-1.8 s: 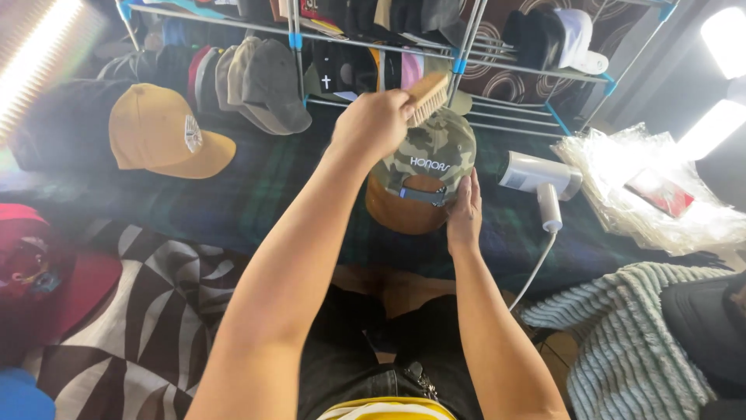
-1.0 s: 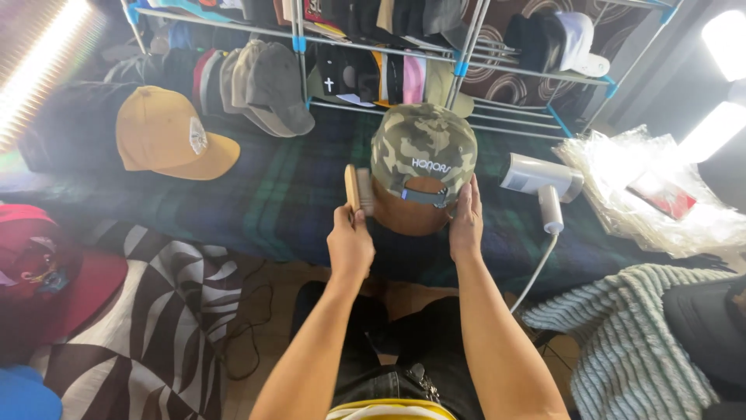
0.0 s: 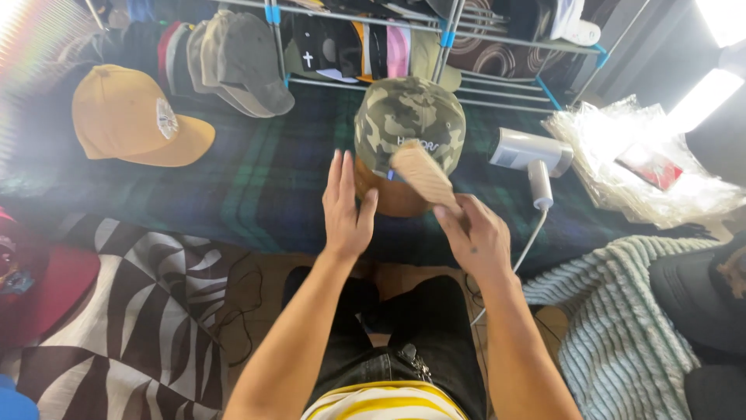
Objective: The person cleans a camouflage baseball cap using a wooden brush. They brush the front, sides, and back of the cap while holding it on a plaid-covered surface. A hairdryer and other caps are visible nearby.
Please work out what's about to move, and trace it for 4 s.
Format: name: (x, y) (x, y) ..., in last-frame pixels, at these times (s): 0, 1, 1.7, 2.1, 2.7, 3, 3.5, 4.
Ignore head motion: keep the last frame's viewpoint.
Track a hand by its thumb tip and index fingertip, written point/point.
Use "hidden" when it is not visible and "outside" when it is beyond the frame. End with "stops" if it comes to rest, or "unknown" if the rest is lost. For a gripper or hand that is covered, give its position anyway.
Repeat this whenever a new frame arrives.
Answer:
wooden brush: (422, 175) (464, 178) (429, 161) (410, 122) (487, 160) (434, 81) (485, 132) (461, 156)
left hand: (374, 189)/(348, 155) (381, 186)/(371, 152) (378, 186)/(371, 153) (390, 190)/(371, 153) stops
right hand: (441, 210)/(450, 200) (475, 206)/(488, 211) (444, 185)/(461, 189) (432, 162)/(442, 159) (493, 191)/(488, 200) (463, 95)/(465, 93) (503, 156)/(494, 151) (458, 200)/(464, 182)

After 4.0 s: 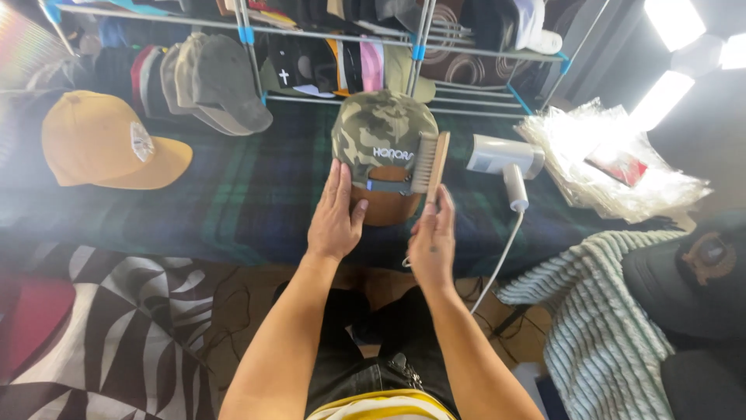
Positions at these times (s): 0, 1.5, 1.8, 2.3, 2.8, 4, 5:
wooden brush: (432, 166) (454, 136) (449, 160) (367, 152) (399, 85) (341, 139) (324, 99)
left hand: (365, 201)/(345, 167) (365, 201)/(344, 168) (366, 201)/(346, 169) (320, 215)/(332, 194) (398, 108)/(382, 89) (355, 175)/(324, 148) (327, 117)/(319, 125)
right hand: (432, 208)/(438, 191) (460, 175)/(459, 166) (454, 170)/(454, 172) (393, 196)/(403, 186) (439, 152)/(447, 144) (440, 165)/(430, 164) (435, 176)/(436, 179)

